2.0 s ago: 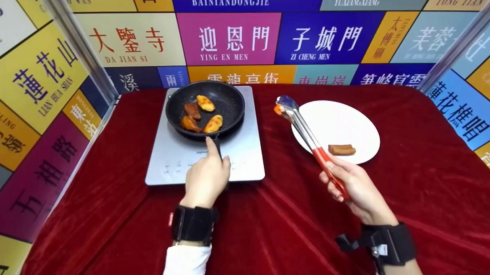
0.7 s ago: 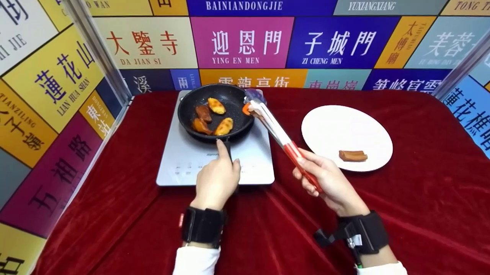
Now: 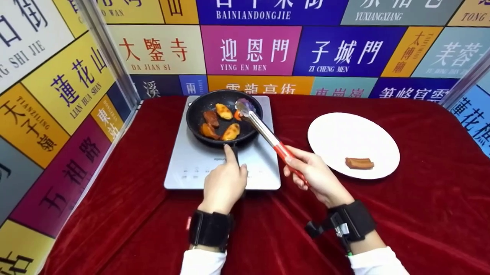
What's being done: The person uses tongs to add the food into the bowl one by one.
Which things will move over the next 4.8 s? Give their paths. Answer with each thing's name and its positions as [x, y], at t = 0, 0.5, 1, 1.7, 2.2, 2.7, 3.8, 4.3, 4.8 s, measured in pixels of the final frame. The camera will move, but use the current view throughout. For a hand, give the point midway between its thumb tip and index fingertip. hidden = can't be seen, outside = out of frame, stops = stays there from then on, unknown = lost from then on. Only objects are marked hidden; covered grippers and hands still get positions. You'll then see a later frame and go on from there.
metal tongs with red handles: [274, 141] [267, 131] [262, 124] [253, 127] [261, 139] [269, 142] [318, 158] [354, 178] [380, 191]
right hand: [287, 149] [280, 137] [275, 128] [269, 132] [282, 152] [292, 158] [340, 181] [376, 197] [401, 211]

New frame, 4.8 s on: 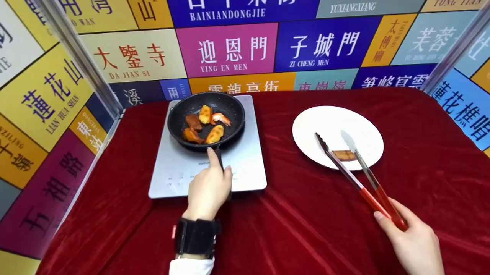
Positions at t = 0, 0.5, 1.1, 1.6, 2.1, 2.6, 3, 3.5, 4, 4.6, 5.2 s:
metal tongs with red handles: [364, 182] [375, 189] [370, 190] [367, 189] [370, 185] [364, 184] [352, 177] [342, 177] [340, 176] [347, 176] [342, 178]
long brown pork rib: [344, 155] [344, 155] [344, 155] [341, 150] [339, 145] [316, 146] [316, 146] [306, 143] [304, 141] [310, 137] [304, 137]
right hand: [385, 200] [394, 208] [390, 208] [386, 209] [387, 205] [385, 211] [378, 203] [366, 195] [363, 194] [373, 202] [368, 203]

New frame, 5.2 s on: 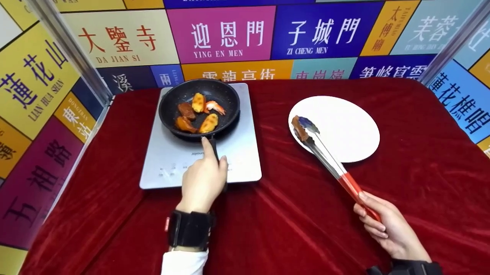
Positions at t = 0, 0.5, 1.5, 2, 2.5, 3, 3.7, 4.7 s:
metal tongs with red handles: [338, 170] [321, 169] [279, 138] [270, 136] [255, 130] [250, 125] [245, 120] [244, 120]
long brown pork rib: [300, 128] [282, 128] [235, 100] [226, 97] [216, 92] [214, 89] [213, 85] [218, 89]
right hand: [363, 195] [351, 199] [308, 165] [292, 158] [275, 149] [268, 143] [263, 137] [263, 135]

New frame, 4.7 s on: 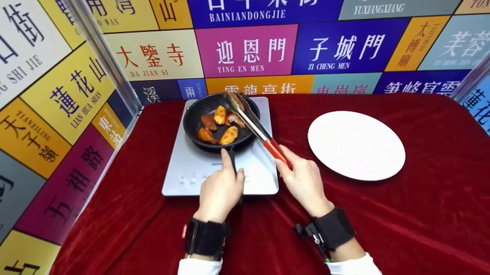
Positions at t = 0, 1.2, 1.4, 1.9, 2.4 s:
metal tongs with red handles: [263, 134] [266, 136] [266, 132] [296, 137] [309, 158]
long brown pork rib: [240, 104] [237, 116] stops
right hand: [282, 149] [282, 148] [286, 145] [314, 155] [328, 175]

